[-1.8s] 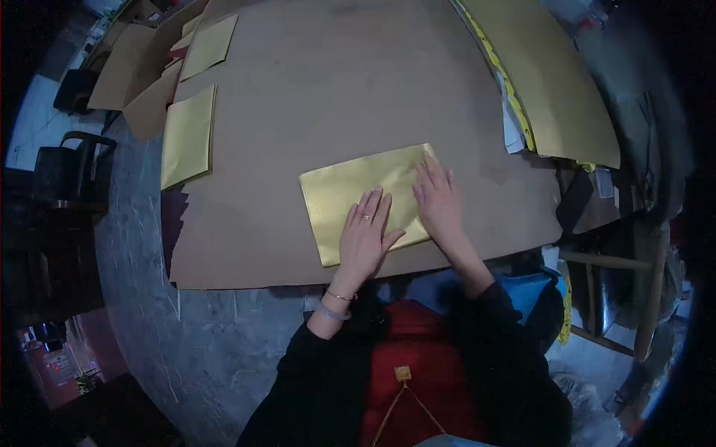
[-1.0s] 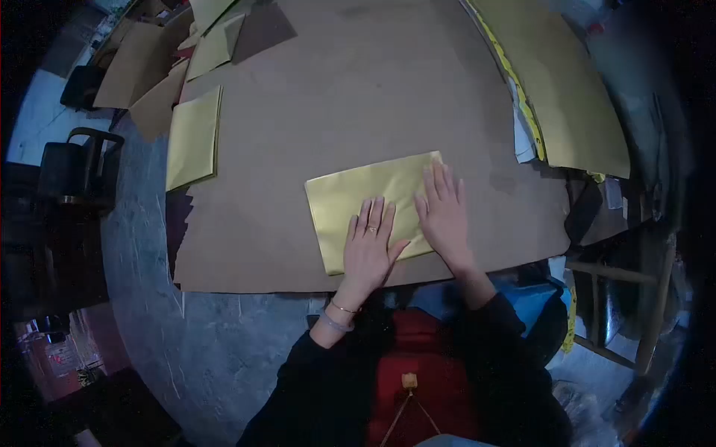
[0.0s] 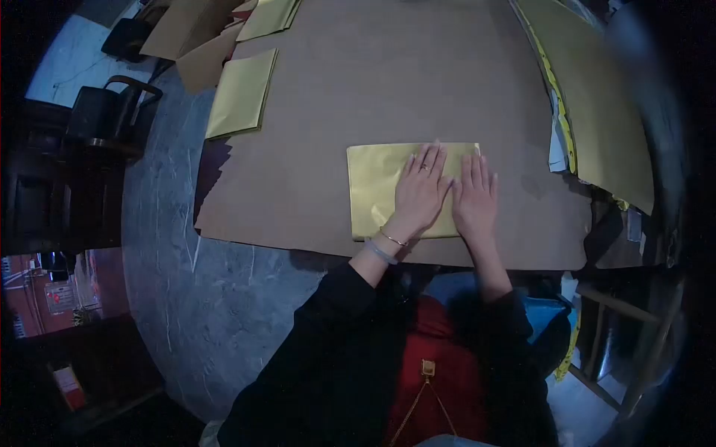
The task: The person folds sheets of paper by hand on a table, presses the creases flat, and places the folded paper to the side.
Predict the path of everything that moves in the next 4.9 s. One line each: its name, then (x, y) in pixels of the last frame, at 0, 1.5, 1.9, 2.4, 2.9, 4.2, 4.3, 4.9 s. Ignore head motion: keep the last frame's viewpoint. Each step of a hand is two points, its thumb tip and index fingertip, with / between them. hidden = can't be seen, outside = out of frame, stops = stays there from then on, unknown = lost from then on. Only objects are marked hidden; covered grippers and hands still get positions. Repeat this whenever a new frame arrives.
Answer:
folded gold paper sheet: (414, 190) (415, 186) (429, 183) (422, 185) (421, 190) (299, 130) (246, 89) (238, 95)
left hand: (449, 178)/(442, 150) (399, 202)/(381, 169) (396, 205)/(381, 170) (399, 202)/(380, 169) (394, 244)/(404, 223) (282, 171)/(286, 164) (232, 140)/(239, 132) (223, 125)/(223, 122)
right hand: (457, 181)/(467, 156) (456, 181)/(468, 157) (385, 204)/(391, 170) (457, 208)/(469, 175) (479, 241)/(488, 205) (429, 220)/(424, 211) (424, 226)/(419, 217) (424, 229)/(417, 221)

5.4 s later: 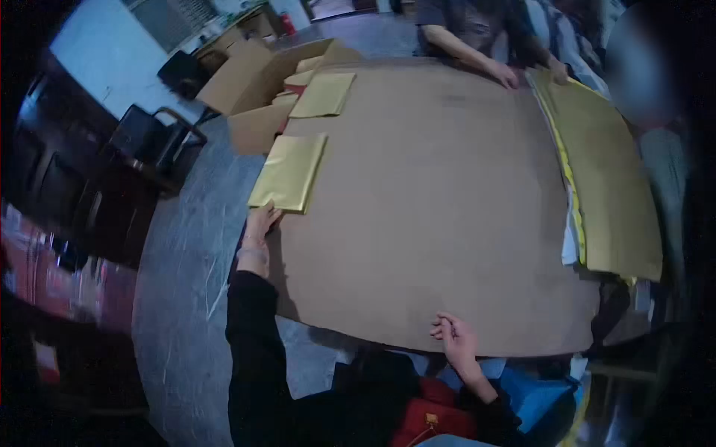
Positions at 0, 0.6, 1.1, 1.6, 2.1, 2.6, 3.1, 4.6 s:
left hand: (268, 202)/(272, 200) (401, 227)/(397, 222) (477, 247)/(481, 218) stops
right hand: (443, 320)/(439, 315) (438, 327)/(433, 313) (553, 308)/(551, 303) (549, 304)/(546, 299) (593, 280)/(597, 274) stops

